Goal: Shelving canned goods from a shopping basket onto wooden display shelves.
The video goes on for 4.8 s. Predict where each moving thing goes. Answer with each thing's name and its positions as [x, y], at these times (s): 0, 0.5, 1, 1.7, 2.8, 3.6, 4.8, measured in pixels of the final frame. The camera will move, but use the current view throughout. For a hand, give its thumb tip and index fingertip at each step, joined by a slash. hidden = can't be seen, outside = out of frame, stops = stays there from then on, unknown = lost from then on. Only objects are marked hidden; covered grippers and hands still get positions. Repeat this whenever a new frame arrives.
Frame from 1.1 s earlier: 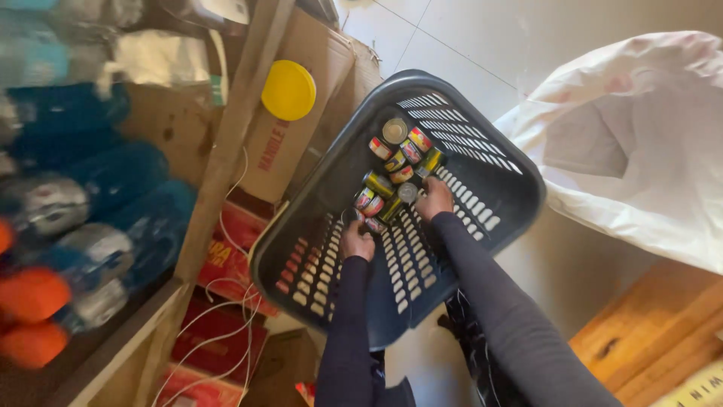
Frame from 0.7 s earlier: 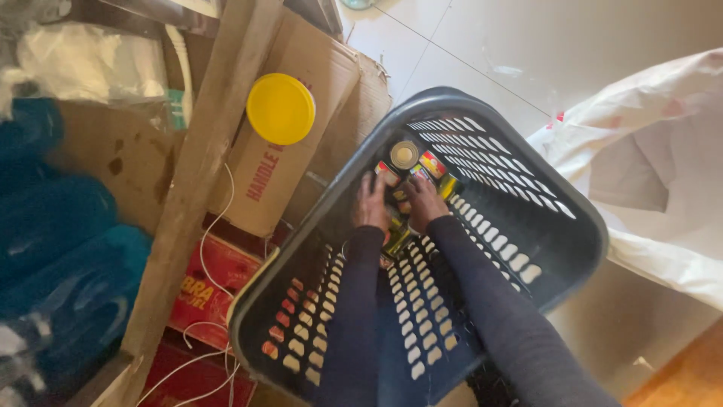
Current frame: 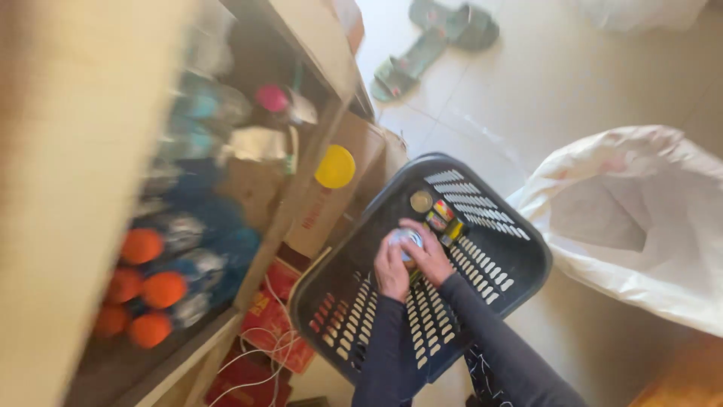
small flat can with red, yellow and white label: [406, 243] outside hidden hidden hidden hidden hidden
left hand: [402, 244]/[399, 233] outside unknown
right hand: [405, 240]/[403, 225] [439, 373]/[425, 349] unknown

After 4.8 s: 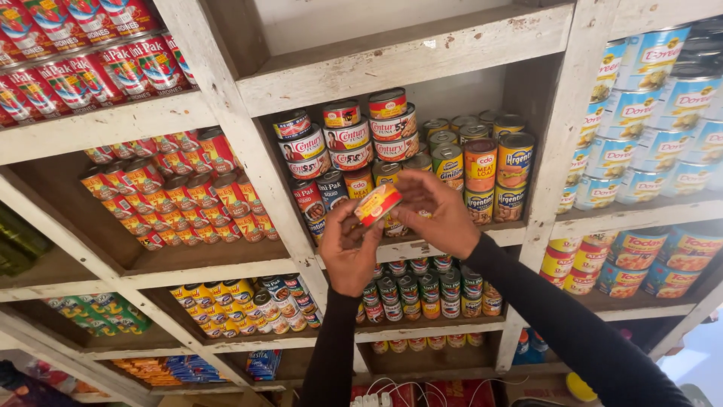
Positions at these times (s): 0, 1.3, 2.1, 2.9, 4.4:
small flat can with red, yellow and white label: [377, 205] [426, 90] hidden hidden hidden
left hand: [380, 225]/[360, 201] [376, 207]/[370, 192] [377, 130]/[372, 107] [380, 104]/[374, 93] [370, 103]/[362, 84]
right hand: [397, 218]/[395, 181] [417, 90]/[432, 61] [403, 91]/[399, 78] [395, 92]/[394, 76] [400, 115]/[399, 86]

